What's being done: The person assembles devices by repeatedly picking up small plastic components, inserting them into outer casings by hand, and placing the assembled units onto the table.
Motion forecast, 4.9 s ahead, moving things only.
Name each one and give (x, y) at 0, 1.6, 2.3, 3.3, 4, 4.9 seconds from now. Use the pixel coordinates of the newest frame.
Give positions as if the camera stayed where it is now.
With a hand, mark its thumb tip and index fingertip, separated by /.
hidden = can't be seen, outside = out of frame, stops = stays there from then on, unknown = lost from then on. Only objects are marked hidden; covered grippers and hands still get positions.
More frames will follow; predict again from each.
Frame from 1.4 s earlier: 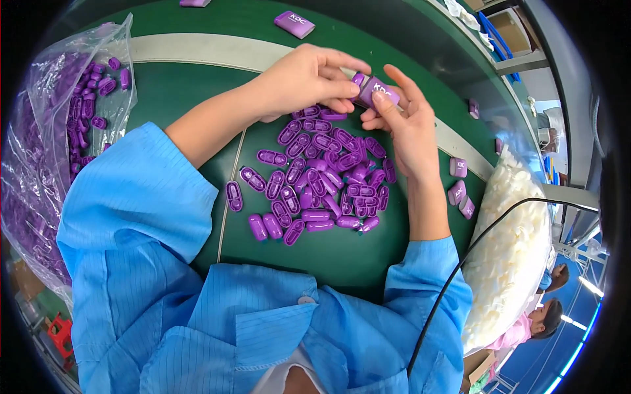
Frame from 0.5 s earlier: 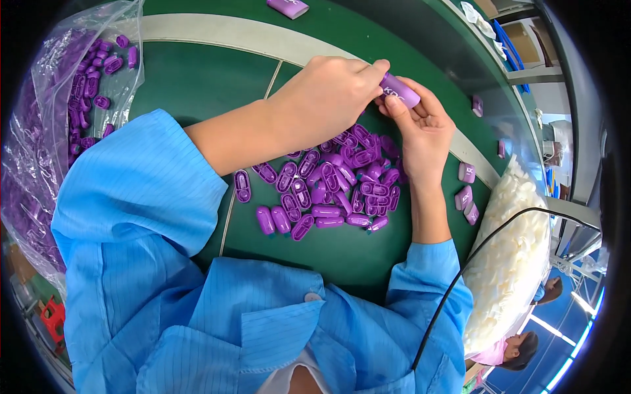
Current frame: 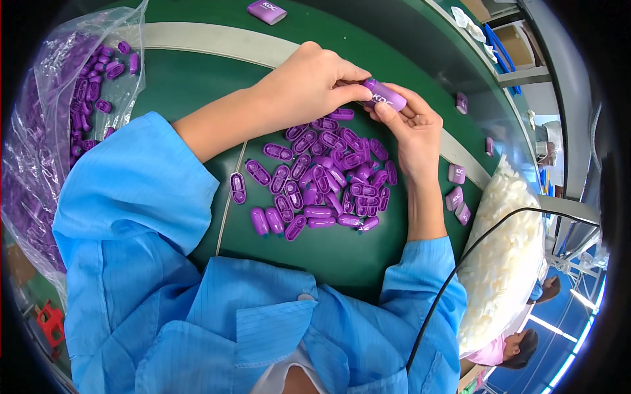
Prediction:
purple KDC casing: (386, 97) (198, 7) stops
purple KDC casing: (461, 102) (414, 80) (386, 94) (391, 94) (379, 95) (388, 91)
purple plastic end cap: (369, 86) (184, 8) stops
purple plastic end cap: (339, 114) (327, 110) (360, 84) (373, 87) (361, 82) (371, 79)
left hand: (364, 93)/(369, 77) (309, 115)/(327, 95) (357, 98)/(363, 86) (367, 100)/(382, 83) (357, 89)/(366, 79) (371, 90)/(377, 65)
right hand: (379, 106)/(381, 85) (425, 80)/(419, 74) (387, 101)/(384, 85) (402, 99)/(387, 83) (377, 103)/(379, 88) (380, 101)/(387, 84)

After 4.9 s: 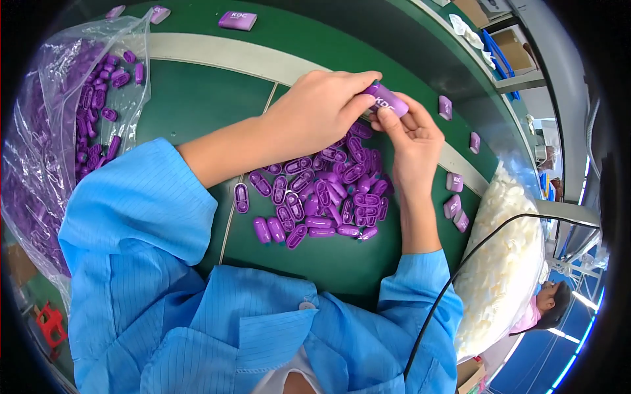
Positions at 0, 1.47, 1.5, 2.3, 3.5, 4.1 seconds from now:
purple KDC casing: (387, 101) (181, 16) stops
purple KDC casing: (445, 106) (407, 93) (402, 96) (387, 112) (355, 60) (268, 28)
purple KDC casing: (474, 142) (474, 142) (474, 142) (474, 142) (474, 142) (414, 101)
purple plastic end cap: (371, 91) (164, 15) stops
purple plastic end cap: hidden (360, 128) (357, 126) (369, 101) (342, 49) (254, 23)
left hand: (371, 101)/(377, 77) (351, 131)/(364, 111) (351, 130)/(363, 110) (363, 110)/(363, 100) (350, 52)/(347, 35) (354, 133)/(358, 121)
right hand: (380, 111)/(386, 94) (407, 94)/(413, 83) (403, 97)/(406, 84) (378, 116)/(383, 97) (387, 82)/(394, 71) (415, 95)/(419, 90)

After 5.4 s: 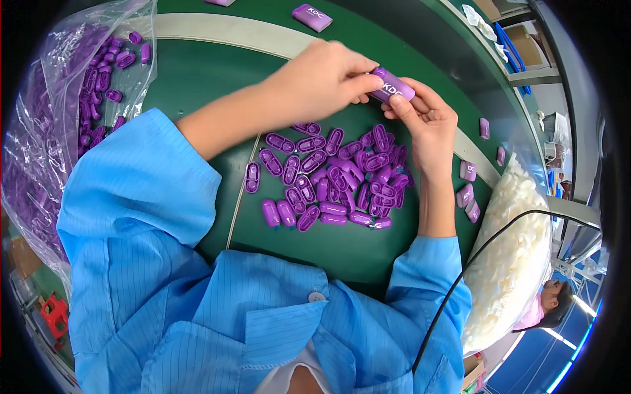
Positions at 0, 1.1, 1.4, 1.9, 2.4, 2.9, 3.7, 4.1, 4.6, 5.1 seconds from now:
purple KDC casing: (393, 89) (371, 48) (360, 41) stops
purple KDC casing: (484, 128) (484, 128) (475, 118) (468, 110) (425, 84) (406, 91) (400, 97) (403, 96) (376, 41) (309, 9)
purple KDC casing: (500, 156) (500, 156) (500, 156) (500, 156) (500, 156) (500, 156) (500, 156) (500, 156) (466, 132) (429, 113)
purple plastic end cap: (376, 76) (239, 4) outside stops
purple plastic end cap: (307, 127) (307, 127) (307, 127) (367, 84) (382, 62) (380, 72) (380, 86) (385, 84) (363, 30) (295, 2)
left hand: (373, 81)/(375, 70) (363, 36)/(365, 20) (306, 109)/(321, 97) (373, 100)/(382, 80) (385, 76)/(386, 64) (375, 81)/(378, 70) (374, 92)/(378, 79) (380, 101)/(391, 77) (371, 35)/(366, 22) (371, 136)/(385, 126)
right hand: (392, 98)/(395, 79) (413, 78)/(414, 69) (447, 87)/(452, 81) (463, 108)/(474, 102) (419, 94)/(414, 81) (395, 98)/(394, 82) (388, 103)/(386, 89) (389, 101)/(390, 86) (463, 93)/(475, 91) (428, 111)/(422, 99)

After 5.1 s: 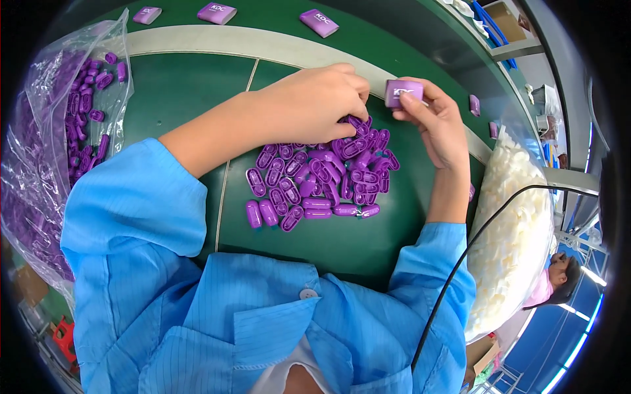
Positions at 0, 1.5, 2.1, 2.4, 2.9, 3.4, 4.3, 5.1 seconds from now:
purple KDC casing: (404, 94) (363, 74) (349, 30) (166, 11) stops
purple KDC casing: (474, 104) (474, 104) (458, 84) (417, 87) (387, 85) (373, 82) (370, 90) (341, 28)
purple KDC casing: (493, 129) (493, 129) (493, 129) (493, 129) (493, 129) (493, 129) (493, 129) (451, 83)
purple plastic end cap: (356, 123) (351, 68) (333, 31) (324, 16) stops
purple plastic end cap: hidden hidden (349, 121) (349, 118) (347, 102) (345, 64) (352, 83) (326, 20)
left hand: (349, 125)/(363, 114) (346, 83)/(353, 59) (342, 28)/(341, 13) (346, 120)/(347, 102) (337, 107)/(343, 87) (346, 71)/(348, 61) (349, 94)/(352, 75) (330, 29)/(330, 19)
right hand: (406, 94)/(400, 82) (364, 84)/(369, 69) (449, 79)/(461, 77) (412, 85)/(419, 80) (388, 83)/(382, 81) (372, 88)/(368, 77) (368, 101)/(369, 81) (446, 83)/(461, 75)

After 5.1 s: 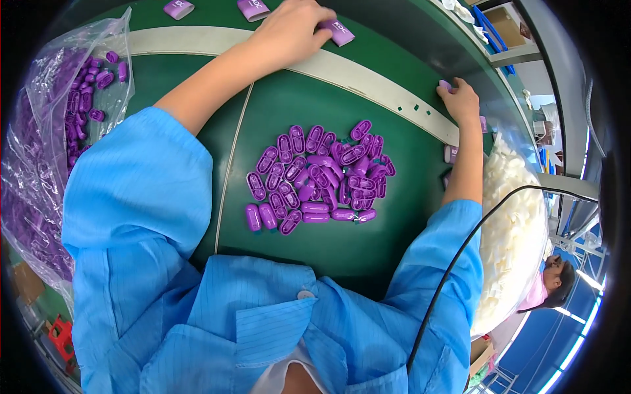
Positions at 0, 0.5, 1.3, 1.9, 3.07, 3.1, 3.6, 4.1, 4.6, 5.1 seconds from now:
purple KDC casing: (339, 33) (152, 15) stops
purple KDC casing: (447, 87) (388, 91) (371, 95) (377, 82) (199, 15) stops
purple KDC casing: (483, 123) (483, 123) (483, 123) (483, 123) (358, 91) (356, 92) (362, 93) (362, 92) (359, 75) (279, 24)
purple plastic end cap: (324, 25) (308, 20) stops
purple plastic end cap: hidden (322, 116) (352, 83) (358, 70) (184, 15) stops
purple plastic end cap: hidden (333, 113) (333, 113) (333, 113) (333, 71) (333, 71) (344, 81) (344, 82) (340, 65) (262, 19)
left hand: (328, 33)/(329, 23) (303, 115)/(324, 107) (348, 93)/(352, 74) (352, 78)/(352, 63) (338, 81)/(346, 66) (338, 81)/(346, 65) (339, 89)/(345, 72) (343, 93)/(349, 74) (339, 72)/(346, 53) (295, 107)/(312, 87)
right hand: (442, 86)/(456, 79) (385, 85)/(378, 79) (364, 99)/(362, 80) (364, 83)/(365, 69) (358, 94)/(355, 80) (356, 95)/(353, 81) (358, 98)/(356, 80) (358, 99)/(361, 79) (357, 78)/(362, 61) (414, 72)/(414, 68)

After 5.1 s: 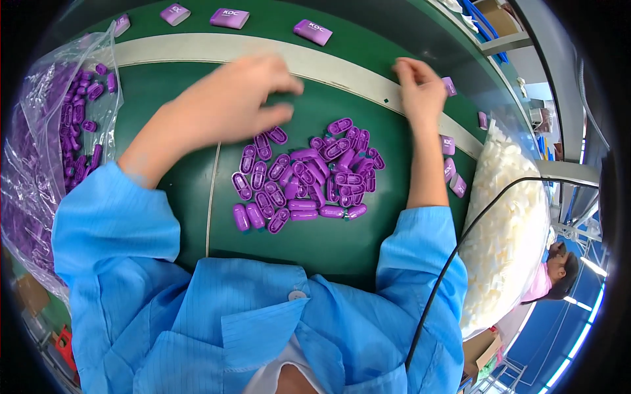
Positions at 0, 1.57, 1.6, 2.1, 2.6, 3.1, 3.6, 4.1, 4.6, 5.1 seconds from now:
purple KDC casing: (449, 87) (344, 87) (344, 86) (346, 45) (293, 25) stops
purple KDC casing: (447, 145) (447, 145) (447, 145) (447, 145) (440, 138) (354, 76) (343, 81) (343, 82) (336, 80) (316, 32)
purple plastic end cap: hidden (328, 79) (327, 79) (330, 34) (293, 20) stops
purple plastic end cap: hidden hidden hidden (298, 120) (302, 119) (322, 66) (333, 69) (329, 72) (328, 71) (313, 24)
left hand: (278, 106)/(294, 85) (328, 93)/(334, 73) (328, 93)/(334, 74) (332, 42)/(330, 35) (299, 91)/(307, 82) (314, 80)/(318, 66) (324, 79)/(326, 63) (324, 80)/(326, 66) (323, 87)/(331, 65) (316, 30)/(312, 20)
right hand: (402, 64)/(401, 60) (345, 94)/(346, 78) (344, 94)/(345, 78) (382, 72)/(394, 60) (436, 127)/(446, 132) (366, 78)/(358, 67) (351, 86)/(347, 72) (345, 89)/(345, 72) (342, 90)/(346, 70) (342, 88)/(342, 75)

